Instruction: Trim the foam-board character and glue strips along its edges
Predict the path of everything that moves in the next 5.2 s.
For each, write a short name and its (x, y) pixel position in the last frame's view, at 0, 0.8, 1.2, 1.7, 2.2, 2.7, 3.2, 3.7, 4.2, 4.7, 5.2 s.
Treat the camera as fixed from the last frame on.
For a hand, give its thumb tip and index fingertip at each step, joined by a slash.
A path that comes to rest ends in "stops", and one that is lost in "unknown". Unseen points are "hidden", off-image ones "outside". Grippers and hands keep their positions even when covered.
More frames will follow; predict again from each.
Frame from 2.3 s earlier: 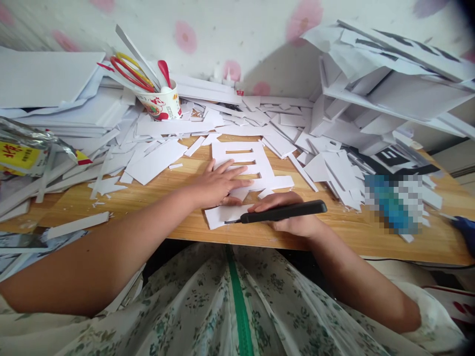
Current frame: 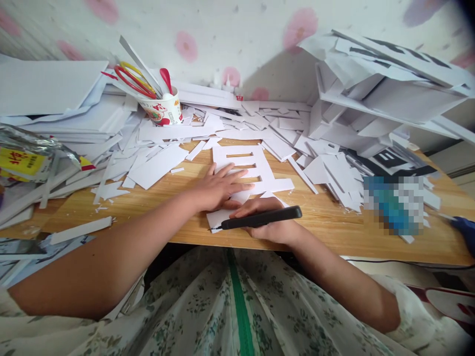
black craft knife: (259, 219) (266, 216) (273, 215) (283, 215) (300, 215) (310, 214) (315, 215) (328, 208) (300, 219) (257, 214) (262, 217)
right hand: (242, 230)/(236, 221) (252, 229)/(245, 217) (260, 228)/(251, 218) (269, 226)/(261, 217) (289, 227)/(276, 215) (300, 226)/(284, 214) (307, 228)/(289, 214) (316, 222)/(300, 208) (289, 233)/(280, 217) (235, 211)/(236, 214) (238, 215)/(240, 220)

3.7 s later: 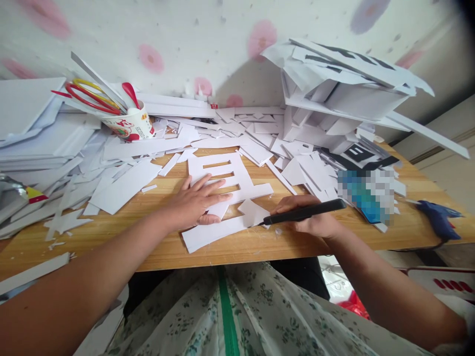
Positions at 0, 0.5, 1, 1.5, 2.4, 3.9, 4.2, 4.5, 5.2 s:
black craft knife: (301, 213) (270, 231) (229, 229) (235, 232) (260, 223) (230, 228) (228, 232) (240, 224) (302, 219)
right hand: (290, 229)/(275, 215) (259, 248)/(251, 231) (205, 230)/(208, 232) (209, 234)/(214, 238) (240, 221)/(243, 226) (204, 229)/(215, 233) (201, 235)/(213, 242) (215, 228)/(224, 232) (281, 216)/(287, 221)

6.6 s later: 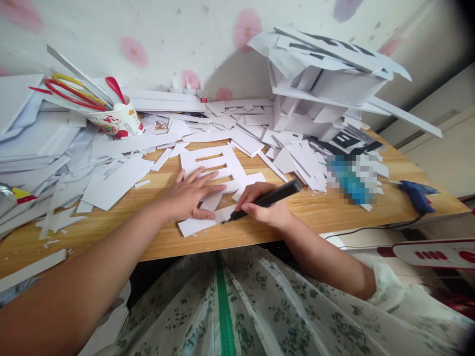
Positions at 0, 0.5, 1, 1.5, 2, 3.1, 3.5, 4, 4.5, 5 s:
black craft knife: (264, 201) (266, 197) (271, 201) (275, 202) (292, 196) (278, 202) (280, 202) (277, 200) (268, 195) (273, 196)
left hand: (215, 217)/(224, 187) (215, 216)/(224, 187) (222, 215)/(226, 188) (232, 211)/(224, 186) (227, 210)/(224, 186) (228, 211)/(224, 186) (228, 211)/(224, 187) (230, 212)/(225, 190) (232, 208)/(233, 183) (235, 208)/(235, 184)
right hand: (240, 208)/(247, 210) (241, 203)/(248, 205) (245, 205)/(251, 208) (251, 204)/(255, 209) (268, 197)/(270, 201) (256, 205)/(261, 209) (258, 205)/(262, 209) (255, 203)/(259, 206) (250, 189)/(255, 193) (255, 192)/(259, 198)

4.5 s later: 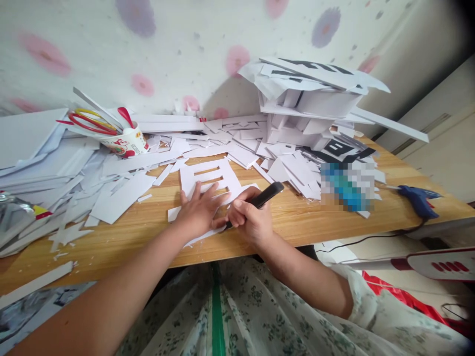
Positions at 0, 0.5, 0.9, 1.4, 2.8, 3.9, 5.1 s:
black craft knife: (255, 205) (259, 206) (264, 208) (267, 206) (271, 206) (260, 209) (275, 207)
right hand: (237, 200)/(243, 203) (242, 203)/(248, 207) (247, 205)/(253, 210) (250, 203)/(256, 206) (258, 200)/(263, 207) (243, 206)/(249, 211) (261, 202)/(268, 208)

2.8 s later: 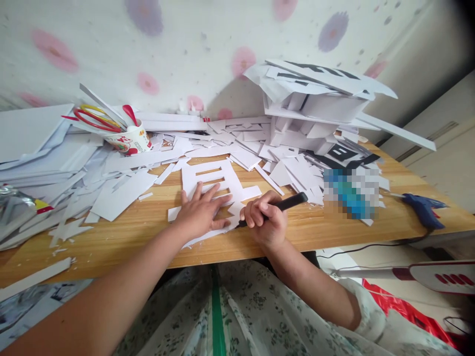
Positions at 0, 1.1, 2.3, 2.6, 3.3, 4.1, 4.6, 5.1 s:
black craft knife: (272, 210) (261, 213) (277, 210) (278, 210) (264, 213) (293, 207) (269, 211) (274, 209)
right hand: (260, 203)/(265, 211) (244, 208)/(250, 214) (263, 205)/(269, 211) (264, 204)/(270, 211) (248, 210)/(253, 214) (275, 203)/(281, 210) (253, 206)/(258, 214) (259, 205)/(265, 211)

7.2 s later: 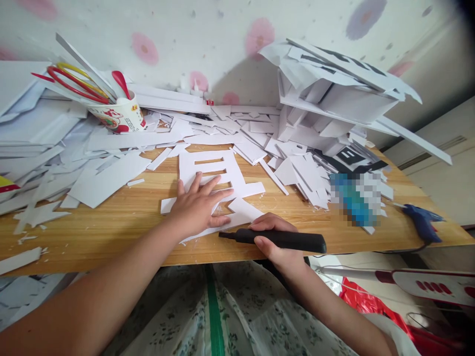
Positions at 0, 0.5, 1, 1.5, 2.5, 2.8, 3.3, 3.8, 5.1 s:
black craft knife: (277, 239) (287, 218) (280, 226) (286, 225) (286, 216) (298, 217) (287, 224) (290, 223) (296, 216)
right hand: (253, 238)/(252, 233) (268, 214)/(270, 220) (256, 224)/(256, 224) (263, 224)/(263, 224) (267, 213)/(268, 218) (276, 213)/(276, 219) (267, 220)/(266, 225) (268, 220)/(266, 225) (274, 212)/(275, 220)

